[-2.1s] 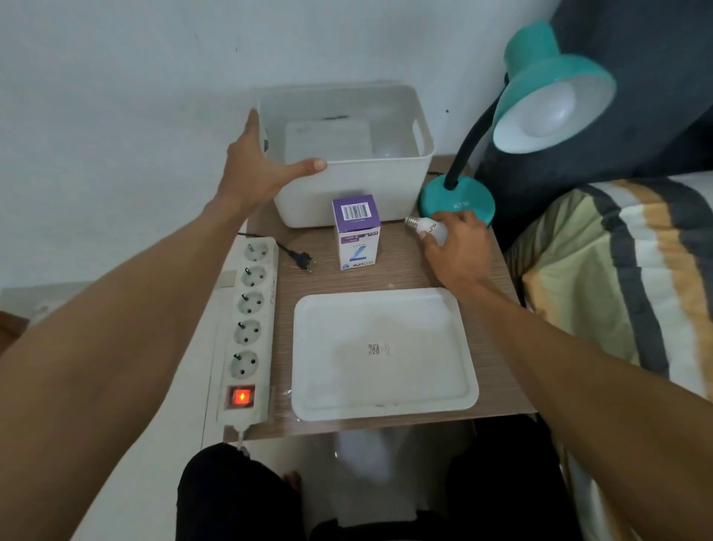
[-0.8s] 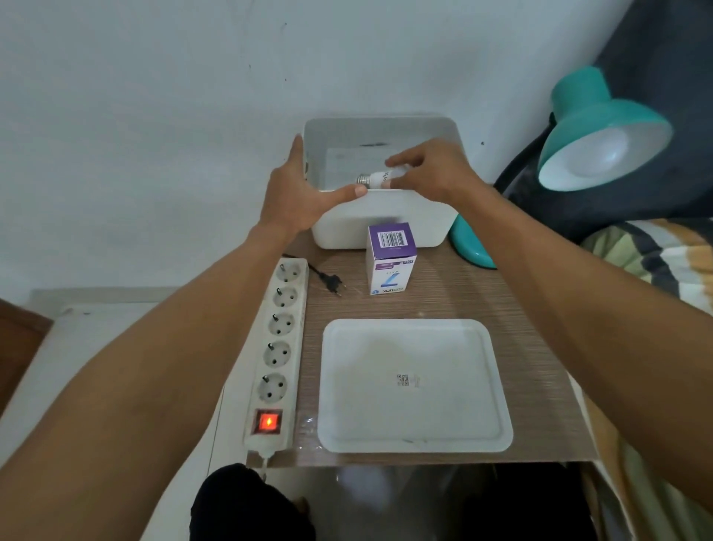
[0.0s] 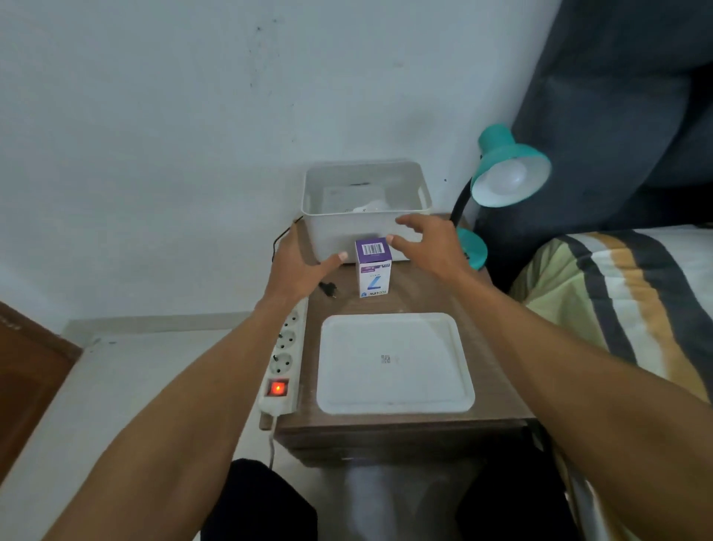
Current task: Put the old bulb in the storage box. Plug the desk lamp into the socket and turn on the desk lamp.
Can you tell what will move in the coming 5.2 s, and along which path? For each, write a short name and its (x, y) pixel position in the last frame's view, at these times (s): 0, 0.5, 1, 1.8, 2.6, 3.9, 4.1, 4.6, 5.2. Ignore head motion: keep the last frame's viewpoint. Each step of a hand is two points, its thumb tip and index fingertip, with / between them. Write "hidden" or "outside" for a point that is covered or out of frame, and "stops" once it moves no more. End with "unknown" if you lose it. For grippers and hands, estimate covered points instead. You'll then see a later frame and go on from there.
white storage box lid: (393, 363) (393, 363) (393, 364) (371, 221) (366, 183) (360, 187) stops
left hand: (346, 255)/(306, 225) (382, 349)/(339, 320) (387, 366)/(331, 336) (348, 233)/(302, 211) (347, 184)/(318, 174) (323, 180)/(303, 179) (300, 211)/(278, 206) (305, 327)/(279, 290) (309, 339)/(275, 282)
right hand: (388, 236)/(399, 221) (426, 345)/(440, 328) (432, 359)/(453, 336) (415, 220)/(442, 195) (401, 180)/(420, 170) (400, 180)/(412, 166) (378, 178)/(378, 165) (316, 275)/(318, 267) (326, 289)/(331, 289)

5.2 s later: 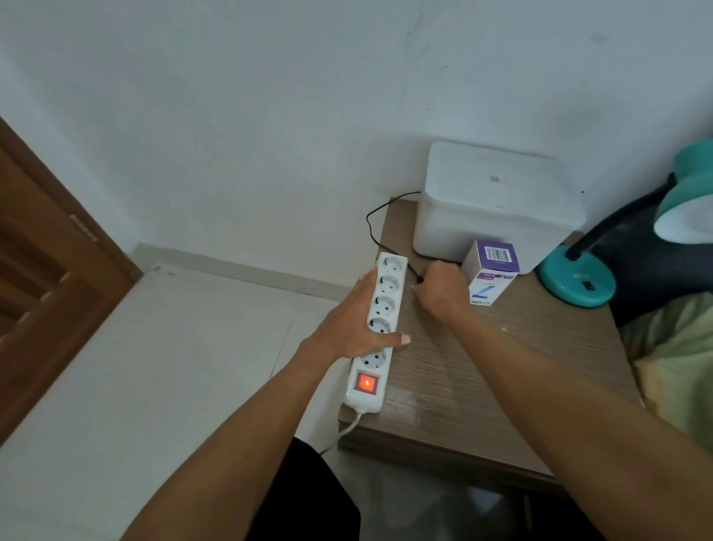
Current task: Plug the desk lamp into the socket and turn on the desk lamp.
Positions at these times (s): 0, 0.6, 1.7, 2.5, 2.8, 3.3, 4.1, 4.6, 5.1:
black lamp plug with cord: (421, 280) (401, 272) (386, 282) stops
left hand: (408, 337)/(379, 264) (415, 337)/(387, 264) (412, 338)/(381, 265) (411, 335)/(382, 268) (419, 333)/(406, 285) (574, 371)/(561, 330) (570, 319)/(571, 285) stops
right hand: (422, 283)/(426, 284) (402, 264)/(403, 256) (389, 279)/(391, 275) (391, 282)/(394, 275) (445, 315)/(444, 297) (598, 363)/(612, 342) (586, 313)/(598, 289) (590, 311)/(594, 289) (587, 315)/(601, 288)

